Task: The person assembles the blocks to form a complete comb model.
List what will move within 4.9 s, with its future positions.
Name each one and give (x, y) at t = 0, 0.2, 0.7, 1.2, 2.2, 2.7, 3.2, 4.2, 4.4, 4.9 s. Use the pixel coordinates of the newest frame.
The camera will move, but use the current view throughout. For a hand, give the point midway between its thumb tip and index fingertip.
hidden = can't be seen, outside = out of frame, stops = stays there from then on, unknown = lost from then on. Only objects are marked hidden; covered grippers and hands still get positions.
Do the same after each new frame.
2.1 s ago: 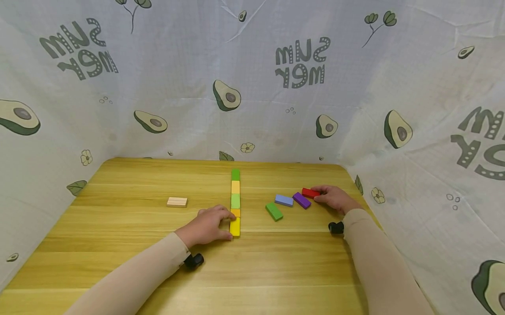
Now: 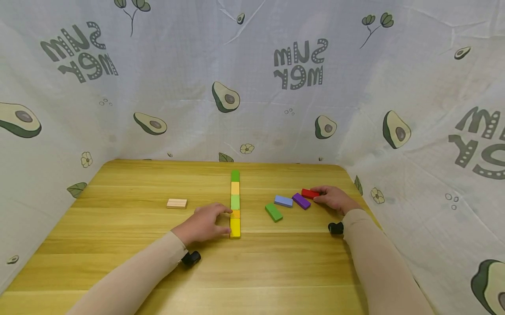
plain wooden block: (177, 203) (177, 203) (177, 203) (177, 203) (177, 204) (177, 204) (178, 202) (212, 242) (212, 245) (213, 249)
left hand: (240, 223) (227, 211) (189, 195) (181, 202) (180, 205) (180, 205) (181, 204) (213, 243) (216, 249) (225, 254)

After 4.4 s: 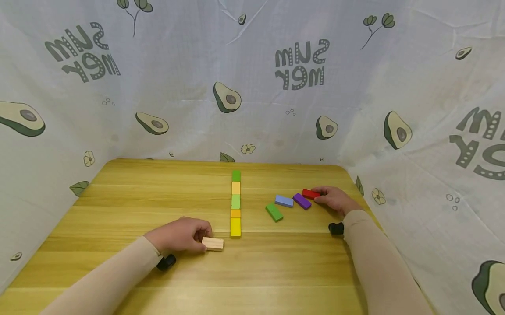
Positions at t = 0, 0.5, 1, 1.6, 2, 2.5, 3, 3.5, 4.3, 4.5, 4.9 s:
plain wooden block: (212, 244) (213, 248) (213, 253) (220, 255) (225, 255) (229, 252) (233, 251) (234, 249) stops
left hand: (216, 248) (225, 253) (223, 258) (228, 257) (230, 257) (236, 256) (240, 255) (242, 253) (244, 252) (244, 250) (243, 246)

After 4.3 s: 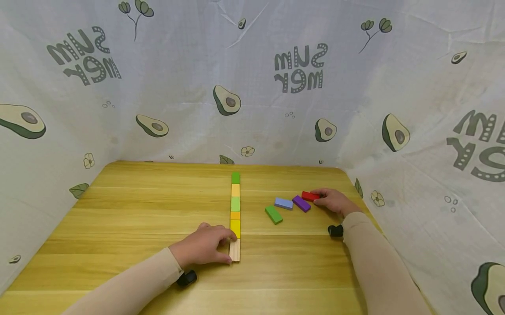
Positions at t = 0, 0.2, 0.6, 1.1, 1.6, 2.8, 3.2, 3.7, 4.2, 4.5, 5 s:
red block: (311, 196) (311, 196) (311, 196) (311, 196) (311, 196) (311, 196) (311, 196) (311, 196) (311, 196) (305, 187) (271, 177)
left hand: (243, 254) (243, 252) (243, 248) (246, 249) (245, 246) (245, 224) stops
right hand: (323, 198) (323, 198) (322, 197) (322, 198) (322, 198) (322, 198) (323, 198) (323, 197) (323, 198) (317, 188) (283, 178)

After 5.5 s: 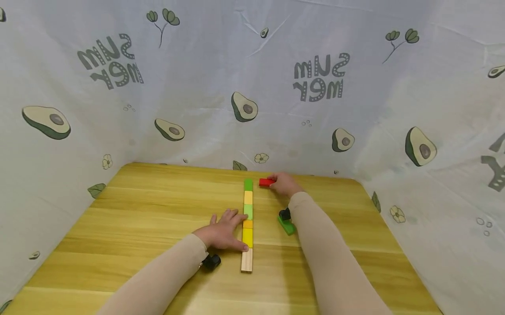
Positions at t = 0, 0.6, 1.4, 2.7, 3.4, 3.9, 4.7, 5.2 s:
right hand: (278, 183) (272, 184) (272, 184) (273, 184) (273, 184) (289, 178) (326, 214) (329, 219)

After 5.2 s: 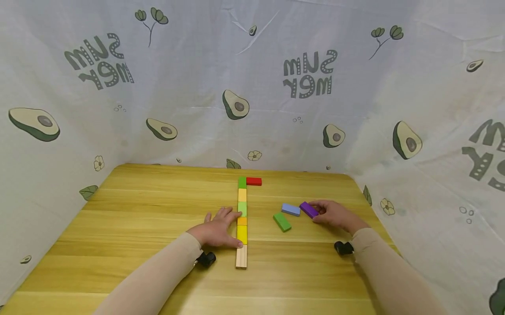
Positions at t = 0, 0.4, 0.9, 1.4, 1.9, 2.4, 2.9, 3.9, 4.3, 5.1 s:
purple block: (309, 210) (309, 210) (309, 209) (309, 209) (309, 208) (310, 209) (312, 208) (280, 187) (264, 188) (257, 190)

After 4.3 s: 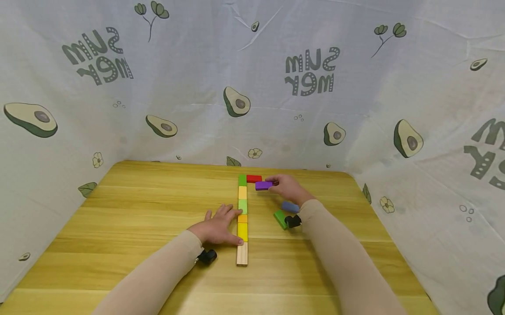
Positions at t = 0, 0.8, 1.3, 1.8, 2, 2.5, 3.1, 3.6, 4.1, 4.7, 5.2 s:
right hand: (276, 186) (269, 188) (267, 190) (268, 190) (268, 190) (269, 190) (269, 190) (269, 186) (269, 185) (269, 185) (285, 179)

